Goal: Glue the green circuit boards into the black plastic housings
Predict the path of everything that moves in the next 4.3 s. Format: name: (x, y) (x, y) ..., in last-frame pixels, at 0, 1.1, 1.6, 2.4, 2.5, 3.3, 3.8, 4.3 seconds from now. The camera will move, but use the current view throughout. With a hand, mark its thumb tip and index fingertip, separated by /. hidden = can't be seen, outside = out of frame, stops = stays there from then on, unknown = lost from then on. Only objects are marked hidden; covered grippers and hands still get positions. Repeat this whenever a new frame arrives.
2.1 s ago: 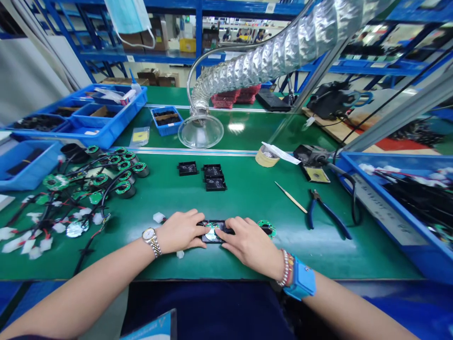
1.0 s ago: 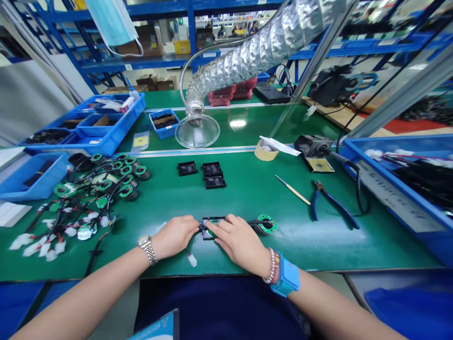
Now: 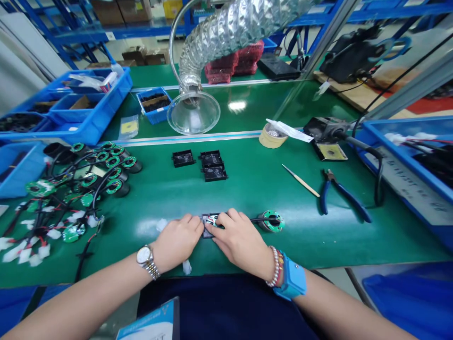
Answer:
black plastic housing: (213, 225) (209, 256) (211, 269) (209, 261) stops
green circuit board with cables: (212, 224) (209, 256) (210, 268) (208, 260) stops
black plastic housing: (214, 174) (214, 174) (214, 174) (214, 220) (218, 222) stops
green circuit board with cables: hidden hidden hidden (69, 233) (62, 235) (169, 195) (215, 220) (216, 203)
left hand: (194, 230)/(199, 233) (200, 267)/(213, 256) (203, 288)/(218, 263) (91, 188)/(95, 195) (78, 180)/(86, 186) (137, 198)/(155, 189) (197, 210)/(200, 214) (213, 204)/(208, 216)
right hand: (213, 237)/(206, 227) (276, 248)/(260, 229) (277, 265)/(260, 234) (209, 219)/(197, 221) (190, 206)/(176, 205) (232, 176)/(223, 166) (271, 204)/(262, 195) (237, 198)/(234, 199)

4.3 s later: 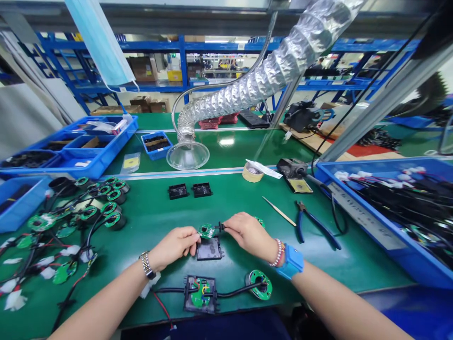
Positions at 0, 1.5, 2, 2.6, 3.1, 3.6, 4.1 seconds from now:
white glue tube: (264, 169) (257, 250) (254, 249) (253, 258) (254, 267) (239, 267) (243, 264)
left hand: (204, 233)/(199, 245) (200, 243)/(201, 256) (200, 245)/(201, 258) stops
right hand: (225, 226)/(222, 228) (245, 244)/(231, 233) (240, 239)/(227, 232) (239, 247)/(224, 239) (239, 258)/(224, 247) (225, 263)/(212, 250) (227, 256)/(215, 248)

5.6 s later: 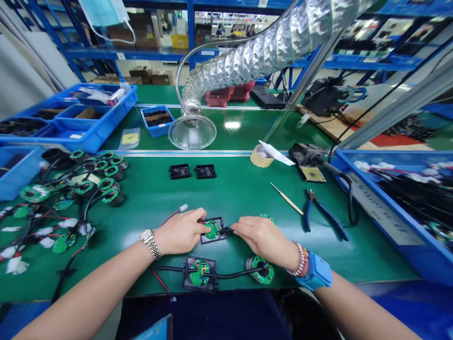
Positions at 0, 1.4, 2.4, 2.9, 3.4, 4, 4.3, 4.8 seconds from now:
black plastic housing: (213, 230) (213, 230) (211, 231) (211, 229) (209, 230) (210, 229) (210, 230) (207, 271)
green circuit board with cables: (212, 230) (212, 229) (208, 230) (207, 229) (209, 230) (208, 229) (209, 229) (206, 271)
left hand: (198, 230)/(210, 233) (205, 245)/(208, 233) (189, 227)/(201, 210) (188, 216)/(186, 224) (194, 227)/(192, 233) (192, 230)/(195, 229) (184, 225)/(184, 230) (176, 284)/(178, 285)
right hand: (236, 229)/(231, 229) (231, 227)/(234, 234) (220, 238)/(210, 234) (217, 239)/(210, 238) (217, 238)/(203, 227) (217, 242)/(205, 228) (256, 233)/(245, 217) (262, 263)/(245, 251)

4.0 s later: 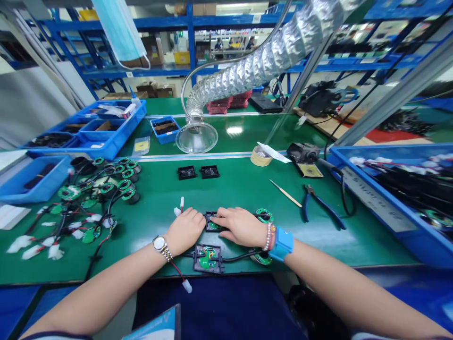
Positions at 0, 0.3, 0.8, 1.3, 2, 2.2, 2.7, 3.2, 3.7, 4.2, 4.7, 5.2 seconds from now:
black plastic housing: (215, 222) (215, 222) (214, 255) stops
green circuit board with cables: (214, 222) (215, 222) (213, 256) stops
black plastic housing: (210, 172) (210, 172) (210, 172) (209, 172) (214, 219) stops
green circuit board with cables: (112, 230) (112, 230) (112, 230) (112, 230) (109, 230) (90, 230) (128, 227) (167, 211) (206, 214) (212, 207) (211, 205) (211, 215)
white glue tube: (274, 153) (274, 153) (274, 153) (274, 153) (274, 153) (274, 153) (274, 153) (274, 153) (274, 153) (274, 153) (273, 154) (253, 162)
left hand: (200, 223)/(202, 222) (193, 218)/(193, 223) (188, 266)/(189, 268) (168, 208)/(171, 209) (111, 237)/(103, 235) (77, 231)/(86, 234) (107, 230)/(117, 216) (123, 219)/(133, 204) (189, 219)/(193, 222) (209, 207)/(204, 217) (208, 207)/(205, 216) (205, 216)/(202, 221)
right hand: (222, 231)/(211, 220) (257, 222)/(246, 210) (261, 244)/(247, 237) (209, 176)/(203, 169) (153, 209)/(136, 197) (124, 204)/(119, 192) (172, 207)/(166, 203) (202, 190)/(196, 186) (239, 197)/(231, 192) (223, 210)/(227, 210) (282, 147)/(274, 151) (268, 150)/(263, 154)

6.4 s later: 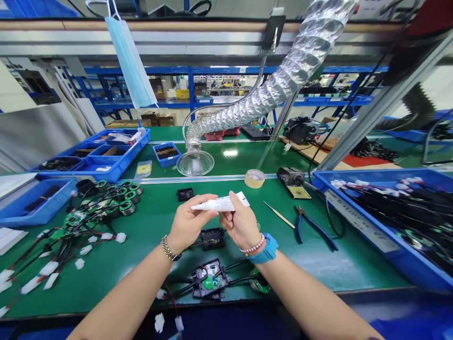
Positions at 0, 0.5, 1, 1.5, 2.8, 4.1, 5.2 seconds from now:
green circuit board with cables: (210, 239) (211, 237) (208, 220) (207, 222) (206, 223) (208, 219) (211, 236)
white glue tube: (222, 203) (261, 196) (255, 210) (248, 227) (245, 235) (261, 173) (261, 177)
left hand: (219, 209)/(218, 198) (202, 241)/(203, 242) (204, 225)/(205, 234) (204, 229)/(204, 236) (203, 230)/(204, 237) (201, 225)/(199, 227) (199, 237)/(208, 240)
right hand: (229, 189)/(229, 210) (266, 183)/(256, 197) unknown

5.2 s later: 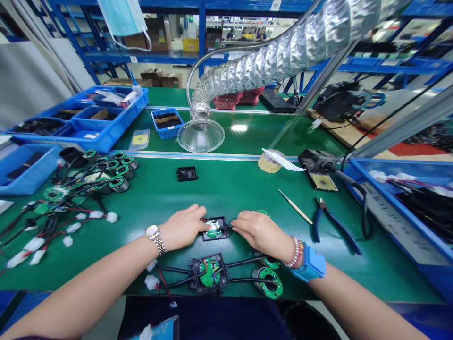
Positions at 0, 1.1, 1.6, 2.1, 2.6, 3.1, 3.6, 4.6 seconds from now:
black plastic housing: (214, 229) (215, 230) (214, 229) (213, 230) (213, 230) (212, 229) (211, 230) (188, 259)
green circuit board with cables: (213, 229) (214, 230) (211, 230) (211, 230) (211, 230) (211, 229) (211, 229) (188, 259)
left hand: (199, 226)/(209, 229) (207, 242)/(209, 229) (204, 241)/(209, 228) (192, 218)/(191, 219) (195, 213)/(187, 229) (198, 227)/(198, 232) (195, 229)/(197, 232) (156, 270)/(172, 259)
right hand: (233, 225)/(232, 227) (226, 237)/(219, 229) (222, 239)/(213, 237) (221, 239)/(214, 239) (222, 239)/(215, 237) (223, 239)/(211, 232) (219, 238)/(206, 227) (246, 255)/(237, 249)

